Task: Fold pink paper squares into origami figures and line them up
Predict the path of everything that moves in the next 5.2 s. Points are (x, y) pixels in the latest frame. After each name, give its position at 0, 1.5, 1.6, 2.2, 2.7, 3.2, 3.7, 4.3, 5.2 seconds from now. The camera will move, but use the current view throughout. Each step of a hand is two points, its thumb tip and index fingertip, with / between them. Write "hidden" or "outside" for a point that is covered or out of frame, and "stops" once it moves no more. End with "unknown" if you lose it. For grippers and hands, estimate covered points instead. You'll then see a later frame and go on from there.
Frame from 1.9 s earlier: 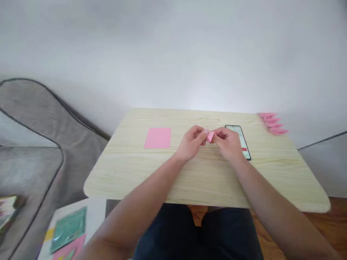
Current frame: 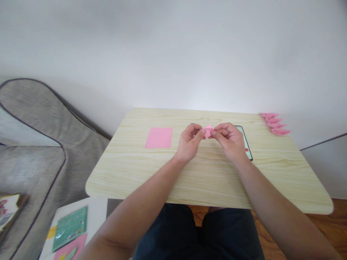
small folded pink origami paper: (208, 133) (211, 137) (211, 137) (210, 135) (210, 136) (210, 137) (209, 134) (206, 135) (212, 141)
left hand: (206, 129)/(204, 133) (210, 136)/(206, 138) (210, 135)/(204, 137) (208, 134)/(204, 135) (209, 135)/(204, 135) (208, 135)/(203, 135) (208, 134)/(202, 133) (206, 129)/(204, 137) (212, 138)/(208, 139)
right hand: (211, 133)/(216, 130) (212, 134)/(216, 135) (211, 134)/(217, 135) (209, 138)/(210, 133) (210, 136)/(209, 135) (210, 135)/(209, 138) (209, 138)/(210, 139) (209, 136)/(208, 140) (213, 135)/(214, 141)

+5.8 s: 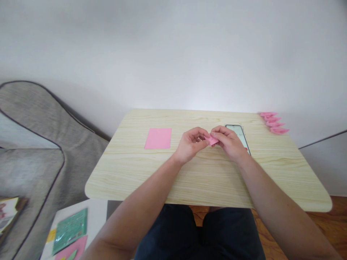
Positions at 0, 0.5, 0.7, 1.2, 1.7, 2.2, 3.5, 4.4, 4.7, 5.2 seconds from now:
small folded pink origami paper: (212, 140) (209, 135) (208, 134) (207, 136) (208, 137) (208, 135) (206, 138) (208, 134) stops
left hand: (212, 142)/(209, 138) (210, 134)/(206, 133) (209, 132)/(206, 133) (209, 132)/(202, 133) (206, 135)/(206, 133) (208, 132)/(205, 136) (206, 134)/(205, 137) (206, 135)/(206, 135) stops

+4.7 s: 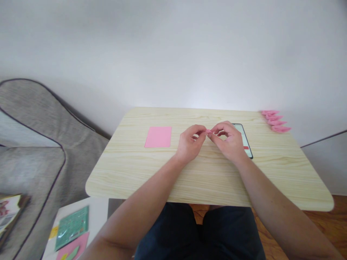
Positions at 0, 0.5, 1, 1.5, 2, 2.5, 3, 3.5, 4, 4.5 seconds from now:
small folded pink origami paper: (209, 132) (209, 132) (209, 131) (209, 131) (207, 130) (208, 133) (208, 136) (206, 140) stops
left hand: (207, 133)/(208, 133) (208, 132)/(208, 133) (208, 132)/(208, 132) (207, 131)/(208, 130) (210, 132)/(205, 128) (208, 133)/(204, 127) (207, 136)/(209, 137) (203, 139)/(208, 140) (204, 140)/(206, 141) (201, 141)/(205, 141)
right hand: (210, 134)/(212, 133) (210, 133)/(212, 133) (209, 134)/(212, 133) (208, 134)/(209, 132) (212, 129)/(208, 129) (208, 136)/(209, 131) (209, 135)/(209, 135) (210, 139)/(208, 138) stops

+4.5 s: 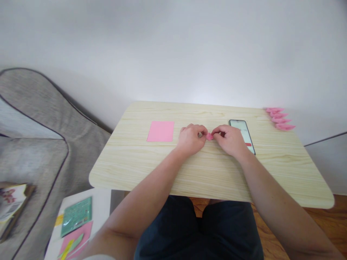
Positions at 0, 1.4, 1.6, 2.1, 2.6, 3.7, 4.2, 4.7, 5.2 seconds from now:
right hand: (217, 135)/(212, 136) (210, 135)/(208, 135) (210, 135)/(209, 135) (211, 134)/(211, 135) (211, 134)/(210, 131) (210, 134)/(209, 131) (210, 136)/(209, 135) stops

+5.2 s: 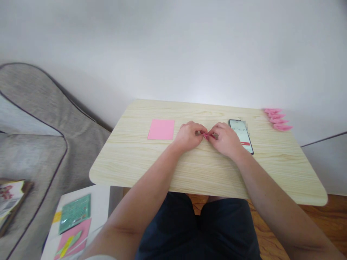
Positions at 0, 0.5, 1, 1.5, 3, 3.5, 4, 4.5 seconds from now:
small folded pink origami paper: (206, 135) (207, 136) (208, 136) (208, 136) (210, 130) (210, 127) (211, 128) (212, 130)
left hand: (202, 135)/(207, 135) (202, 135)/(207, 135) (202, 135)/(207, 136) (201, 134)/(205, 135) (212, 130)/(205, 130) (208, 131)/(205, 127) (207, 130)/(209, 130) (206, 131)/(210, 132)
right hand: (208, 135)/(208, 137) (209, 136)/(208, 138) (208, 136)/(210, 138) (209, 135)/(209, 137) (212, 130)/(215, 131) (213, 131)/(214, 127) stops

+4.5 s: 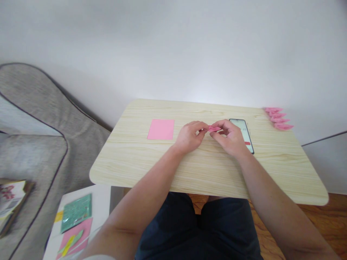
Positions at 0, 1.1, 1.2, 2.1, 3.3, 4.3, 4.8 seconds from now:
small folded pink origami paper: (212, 129) (208, 136) (208, 136) (209, 137) (207, 137) (209, 137) (211, 135)
right hand: (211, 132)/(212, 128) (207, 136)/(209, 138) (207, 136)/(209, 138) (214, 135)/(212, 136) (208, 137)/(209, 139) (210, 136)/(211, 140) (217, 137)/(214, 137)

